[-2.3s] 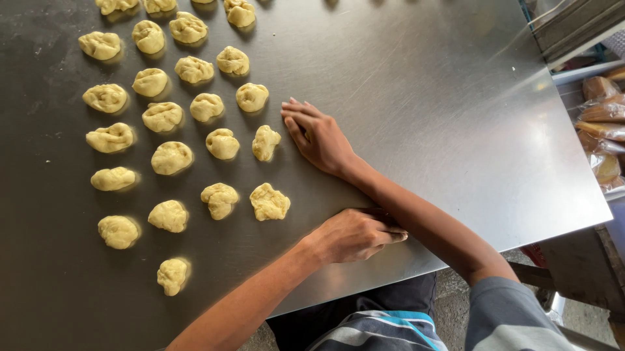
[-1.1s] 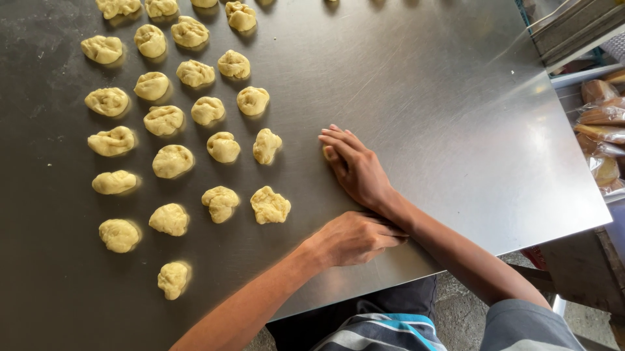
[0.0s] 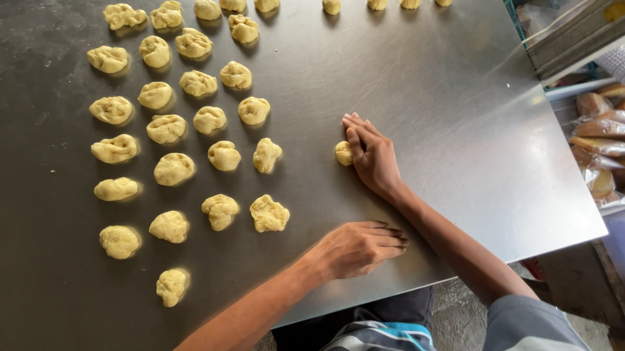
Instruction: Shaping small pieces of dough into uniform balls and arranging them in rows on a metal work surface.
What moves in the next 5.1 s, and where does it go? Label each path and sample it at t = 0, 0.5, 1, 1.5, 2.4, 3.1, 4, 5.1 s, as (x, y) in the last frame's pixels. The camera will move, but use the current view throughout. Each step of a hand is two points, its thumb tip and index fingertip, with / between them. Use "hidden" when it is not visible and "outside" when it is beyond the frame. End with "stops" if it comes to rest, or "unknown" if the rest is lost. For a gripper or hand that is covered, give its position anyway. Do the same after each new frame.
small yellow dough ball: (345, 153) (319, 158) (347, 163) hidden hidden hidden (326, 140) (330, 163)
right hand: (349, 130)/(341, 120) (297, 143)/(285, 136) (348, 131)/(340, 125) (292, 140)/(282, 136) (311, 140)/(305, 133) (318, 117)/(313, 114) (304, 125)/(296, 117) (325, 150)/(318, 144)

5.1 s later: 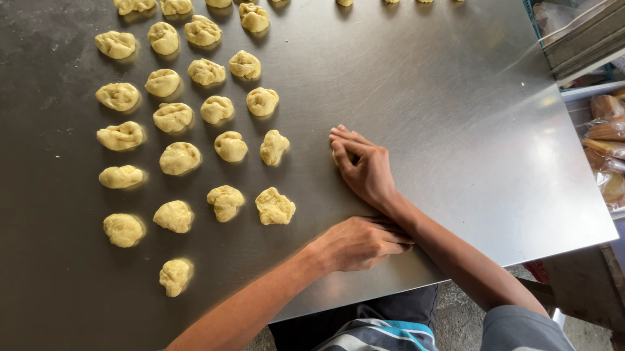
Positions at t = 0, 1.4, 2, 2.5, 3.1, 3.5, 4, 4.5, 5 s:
small yellow dough ball: (338, 156) (325, 132) (346, 144) (320, 149) (346, 146) (321, 151) (337, 150) hidden hidden
left hand: (394, 252)/(408, 250) (396, 251)/(404, 251) (396, 254)/(408, 252) (394, 253)/(398, 255) (394, 254)/(407, 250) (395, 255)/(403, 254) (398, 253)/(408, 251) (396, 253)/(389, 256) (399, 251)/(399, 253)
right hand: (334, 142)/(327, 136) (316, 92)/(310, 86) (348, 119)/(342, 114) (303, 136)/(291, 133) (347, 115)/(340, 120) (303, 134)/(294, 135) (345, 113)/(339, 110) (304, 149)/(294, 138) (330, 106)/(327, 98)

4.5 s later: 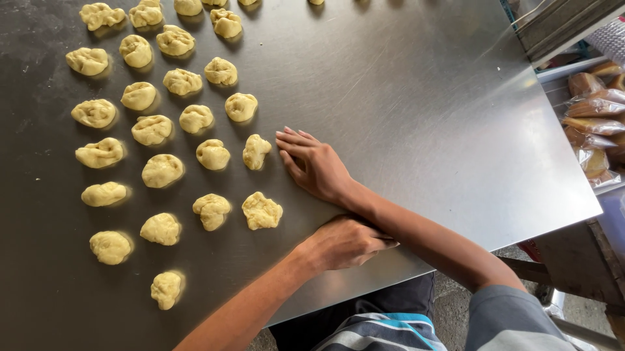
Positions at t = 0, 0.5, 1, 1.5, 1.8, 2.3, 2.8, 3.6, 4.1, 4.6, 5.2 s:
small yellow dough ball: hidden hidden hidden (303, 131) (307, 135) (313, 142) (319, 148) (324, 148) (323, 142) (321, 137) hidden
left hand: (384, 247)/(377, 251) (386, 245)/(386, 247) (385, 247)/(386, 248) (384, 248)/(392, 248) (383, 248)/(392, 246) (382, 247)/(395, 244) (385, 246)/(398, 243) (381, 249)/(400, 243) (381, 248)/(395, 245) (382, 248)/(400, 243) (384, 247)/(392, 246)
right hand: (283, 152)/(273, 141) (305, 107)/(302, 99) (309, 133)/(305, 121) (283, 118)/(275, 111) (312, 148)/(304, 139) (280, 129)/(271, 112) (310, 129)/(303, 120) (321, 127)/(315, 116) (282, 145)/(270, 132) (319, 99)/(313, 92) (297, 157)/(289, 150)

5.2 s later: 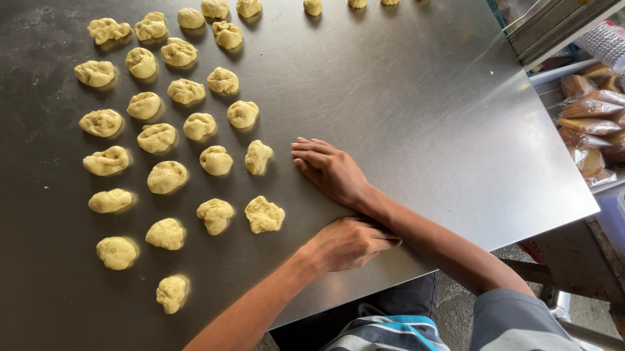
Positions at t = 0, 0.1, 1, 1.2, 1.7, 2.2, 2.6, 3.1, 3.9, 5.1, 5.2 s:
small yellow dough ball: hidden hidden hidden (321, 148) (317, 143) (314, 137) (311, 138) (308, 140) (314, 143) hidden hidden
left hand: (385, 248)/(393, 247) (386, 250)/(395, 248) (388, 249)/(386, 251) (387, 250)/(396, 247) (386, 248)/(377, 252) (381, 249)/(395, 243) (384, 248)/(375, 252) (384, 248)/(392, 245) (386, 248)/(389, 248) (383, 248)/(396, 245) (385, 250)/(392, 248)
right hand: (298, 161)/(290, 154) (318, 146)/(313, 147) (305, 153)/(297, 149) (316, 123)/(310, 119) (282, 148)/(271, 144) (305, 103)/(299, 106) (279, 146)/(269, 141) (297, 107)/(292, 104) (307, 114)/(303, 109) (276, 117)/(268, 113) (272, 132)/(262, 128)

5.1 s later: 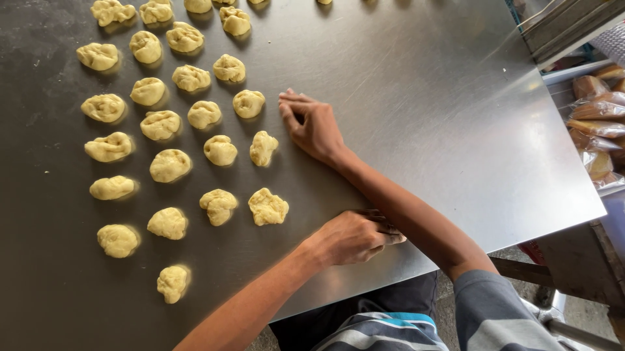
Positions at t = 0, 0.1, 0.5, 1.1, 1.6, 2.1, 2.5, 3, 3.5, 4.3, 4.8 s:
small yellow dough ball: hidden hidden (326, 144) (301, 146) (320, 130) (320, 129) (320, 128) (323, 130) (327, 132) (321, 155) (308, 130)
left hand: (388, 243)/(401, 242) (390, 246)/(397, 244) (390, 244)/(401, 242) (386, 245)/(397, 243) (387, 244)/(402, 240) (385, 245)/(397, 242) (387, 243)/(401, 240) (387, 244)/(384, 245) (383, 243)/(399, 241) stops
right hand: (283, 106)/(275, 102) (279, 122)/(268, 117) (323, 125)/(317, 120) (282, 135)/(271, 131) (314, 99)/(308, 96) (298, 146)/(288, 140) (312, 93)/(305, 92) (286, 143)/(275, 138) (323, 101)/(318, 103) (318, 146)/(310, 140) (293, 92)/(285, 93)

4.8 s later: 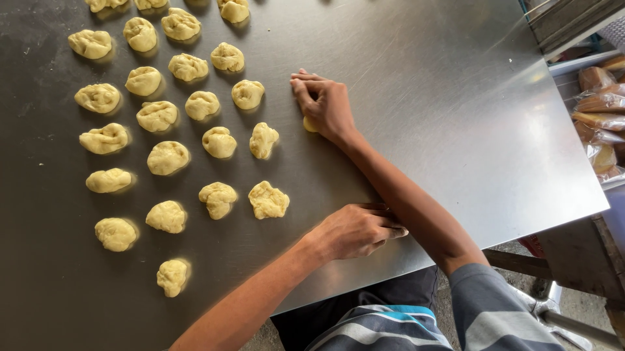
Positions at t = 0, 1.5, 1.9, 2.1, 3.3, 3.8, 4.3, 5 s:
small yellow dough ball: (311, 123) hidden hidden (322, 149) hidden (313, 121) (298, 129) (314, 115)
left hand: (388, 238)/(401, 236) (392, 235)/(387, 239) (392, 240)/(398, 238) (390, 239)/(402, 237) (391, 239)/(386, 242) (390, 238)/(404, 234) (396, 238)/(381, 243) (390, 239)/(404, 235)
right hand: (296, 84)/(288, 84) (286, 86)/(278, 85) (294, 137)/(282, 130) (321, 142)/(312, 135) (306, 136)/(301, 119) (305, 79)/(302, 68) (280, 114)/(271, 101) (310, 73)/(307, 65)

